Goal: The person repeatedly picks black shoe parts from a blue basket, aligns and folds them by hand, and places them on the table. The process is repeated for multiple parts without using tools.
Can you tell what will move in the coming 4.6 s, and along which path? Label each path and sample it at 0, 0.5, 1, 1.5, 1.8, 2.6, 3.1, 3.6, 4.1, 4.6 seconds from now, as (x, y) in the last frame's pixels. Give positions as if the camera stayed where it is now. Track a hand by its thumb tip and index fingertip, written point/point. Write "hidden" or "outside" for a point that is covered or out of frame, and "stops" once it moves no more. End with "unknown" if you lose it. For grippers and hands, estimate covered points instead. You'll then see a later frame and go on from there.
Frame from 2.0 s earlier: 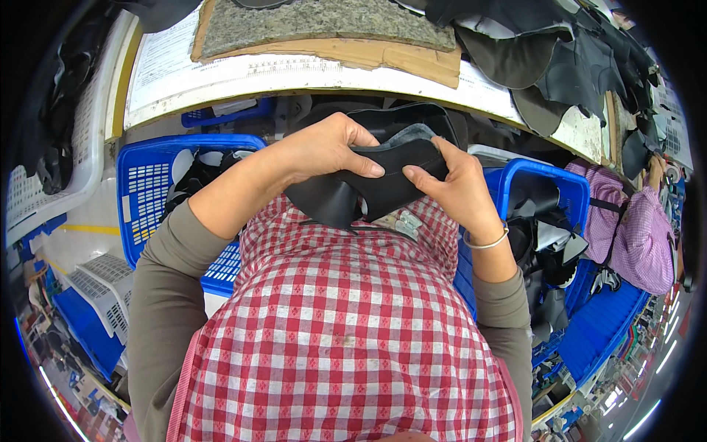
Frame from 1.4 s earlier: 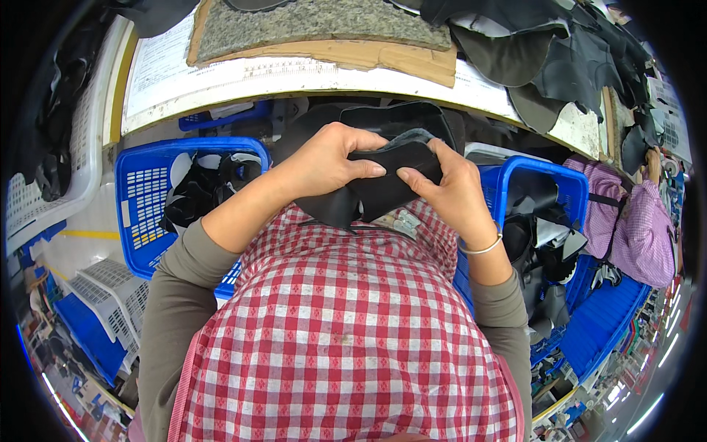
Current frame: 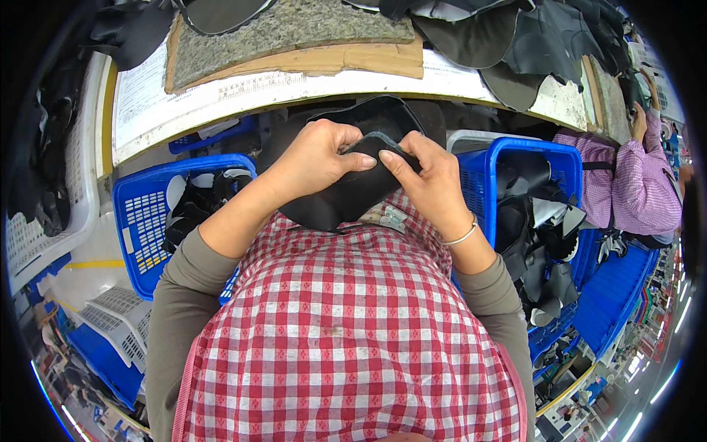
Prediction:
black leather shoe upper: (353, 177) (364, 175) (374, 179) (381, 189) (379, 190) (232, 33) (249, 32) (244, 24) (302, 32) (331, 27)
left hand: (369, 164)/(348, 161) (364, 168)/(358, 162) (363, 180)/(362, 173) (370, 189)/(372, 177) (353, 188)/(352, 183) (153, 80)/(115, 37) (214, 92)/(185, 46) (230, 113)/(190, 50) (292, 42)/(293, 30) (361, 43)/(361, 25)
right hand: (384, 156)/(400, 153) (394, 142)/(395, 150) (416, 170)/(413, 174) (404, 198)/(401, 194) (417, 204)/(418, 198) (288, 85)/(296, 78) (254, 69)/(239, 62) (231, 48)/(250, 49) (332, 23)/(328, 11) (389, 22)/(389, 17)

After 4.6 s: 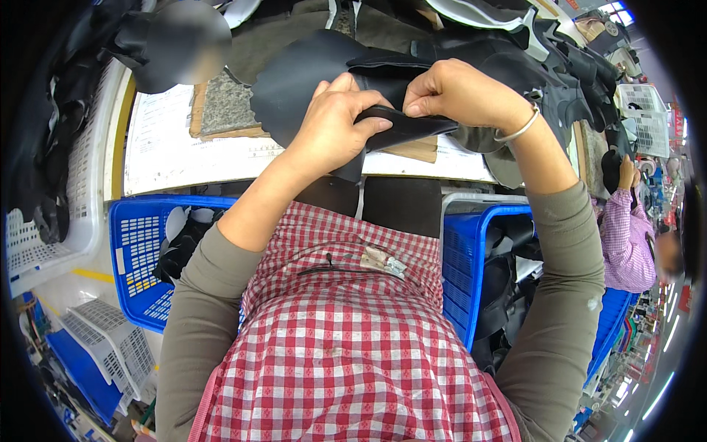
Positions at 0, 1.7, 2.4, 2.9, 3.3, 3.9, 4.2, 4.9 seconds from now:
black leather shoe upper: (353, 99) (105, 138) stops
black leather shoe upper: (289, 22) (333, 49) (324, 129) (344, 128) (341, 103) (330, 112) (346, 113) (349, 151)
left hand: (384, 129)/(386, 110) (218, 92)/(227, 50) (291, 191)/(277, 149) (285, 180)/(276, 163) (299, 174)/(304, 152) (270, 190)/(290, 177) (306, 188)/(325, 173) (322, 227)/(331, 211)
right hand: (413, 113)/(412, 105) (383, 82)/(357, 60) (435, 151)/(441, 130) (452, 97)/(441, 102) (447, 179)/(398, 153) (369, 152)/(346, 135) (385, 160)/(382, 152) (401, 201)/(393, 187)

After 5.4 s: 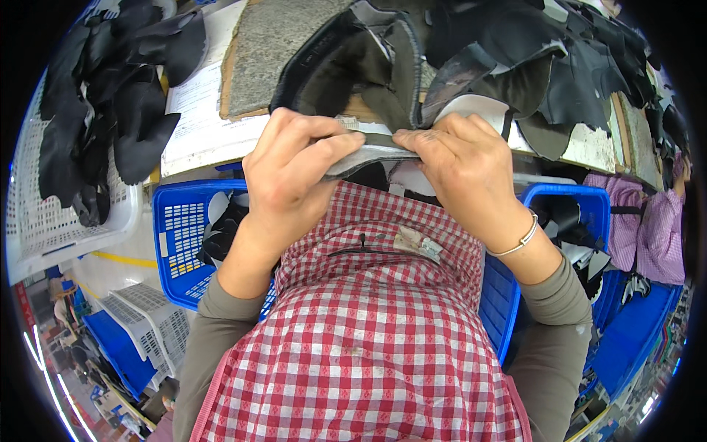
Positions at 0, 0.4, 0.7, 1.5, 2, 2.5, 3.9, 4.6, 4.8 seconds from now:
black leather shoe upper: (376, 94) (367, 90) (416, 84) (386, 48) (404, 52) (351, 70) (409, 195) (435, 189) (438, 188)
left hand: (326, 163)/(346, 139) (327, 49)/(313, 41) (455, 159)/(449, 126) (387, 117)/(407, 114) (395, 125)/(442, 108) (343, 113)/(368, 106) (312, 169)/(314, 171) (379, 218)/(377, 201) (374, 196)/(381, 174)
right hand: (419, 156)/(408, 138) (376, 86)/(390, 75) (403, 28)/(402, 33) (438, 68)/(418, 59) (438, 64)/(416, 55) (406, 82)/(403, 82) (436, 197)/(451, 187) (443, 248)/(434, 237) (443, 243)/(436, 233)

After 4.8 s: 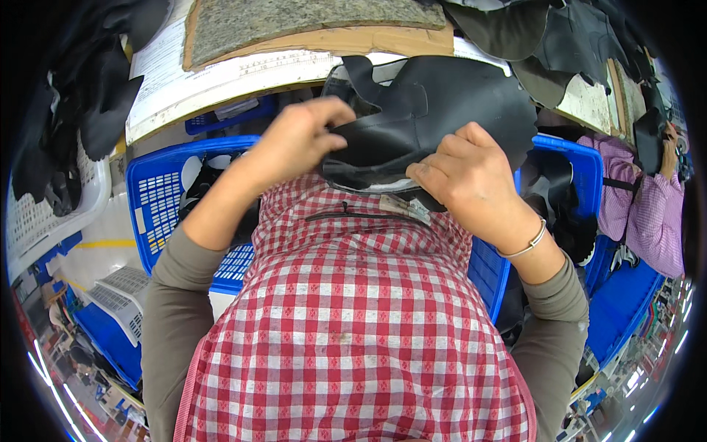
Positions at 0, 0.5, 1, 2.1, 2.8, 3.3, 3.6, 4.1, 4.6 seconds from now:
black leather shoe upper: (420, 124) (420, 132) (412, 131) (403, 128) (386, 168) (394, 170) (395, 176) (410, 178) (404, 180)
left hand: (348, 136)/(355, 111) (397, 162)/(405, 156) (385, 158)/(400, 147) (388, 156)/(393, 149) (349, 133)/(348, 130) (385, 125)/(388, 116) (382, 144)/(393, 138) (386, 145)/(405, 145) (382, 147)/(398, 148)
right hand: (429, 184)/(420, 172) (417, 175)/(433, 171) (411, 164)/(430, 170) (397, 165)/(414, 171) (399, 165)/(423, 166) (423, 176)/(442, 172) (409, 187)/(415, 168) (415, 178)/(422, 164) (412, 178)/(420, 164)

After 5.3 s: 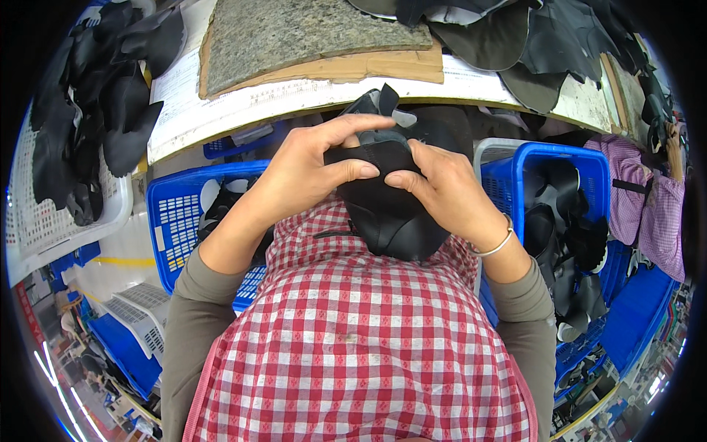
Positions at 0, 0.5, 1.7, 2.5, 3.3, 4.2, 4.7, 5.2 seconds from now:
black leather shoe upper: (392, 188) (390, 190) (401, 196) (391, 183) (385, 179) (322, 161) (326, 149) (346, 167)
left hand: (374, 172)/(381, 136) (383, 167)/(380, 149) (389, 142)/(390, 143) (358, 145)/(355, 136) (361, 147)/(356, 139) (228, 96)/(254, 81) (363, 174)/(346, 182) (183, 166)/(243, 116)
right hand: (385, 181)/(408, 164) (386, 175)/(410, 169) (391, 188)/(416, 183) (402, 171)/(413, 160) (414, 180)/(416, 167) (390, 160)/(388, 138) (396, 176)/(398, 156) (405, 163)/(413, 148)

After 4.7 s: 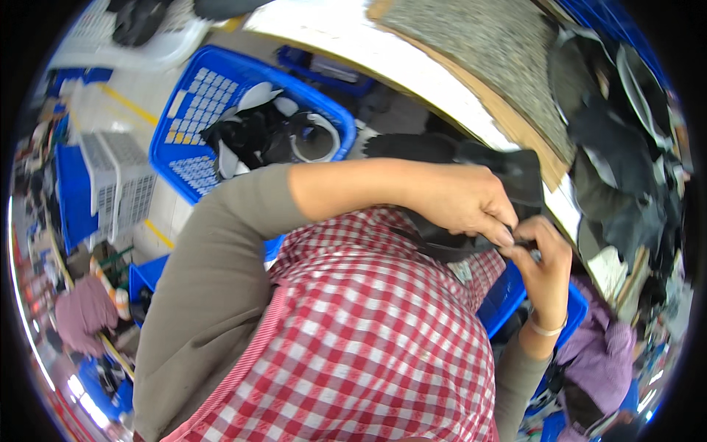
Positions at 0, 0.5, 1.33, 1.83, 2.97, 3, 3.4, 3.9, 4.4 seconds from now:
black leather shoe upper: (475, 182) (470, 204) (489, 199) (489, 211) (519, 197) (515, 193) (484, 185) (448, 197) (469, 227)
left hand: (503, 240)/(475, 226) (347, 72)/(431, 83) (455, 210)/(469, 207) (440, 239)/(460, 235) (499, 181)/(498, 166) (493, 174)/(493, 158) (460, 158)/(463, 154) (440, 155)/(446, 146) (425, 209)/(435, 212)
right hand: (504, 247)/(518, 237) (522, 248)/(534, 244) (508, 286)/(521, 278) (493, 290)/(511, 271) (468, 202)/(468, 200) (468, 201)/(467, 199) (442, 187)/(441, 179) (446, 188)/(450, 166) (465, 218)/(477, 205)

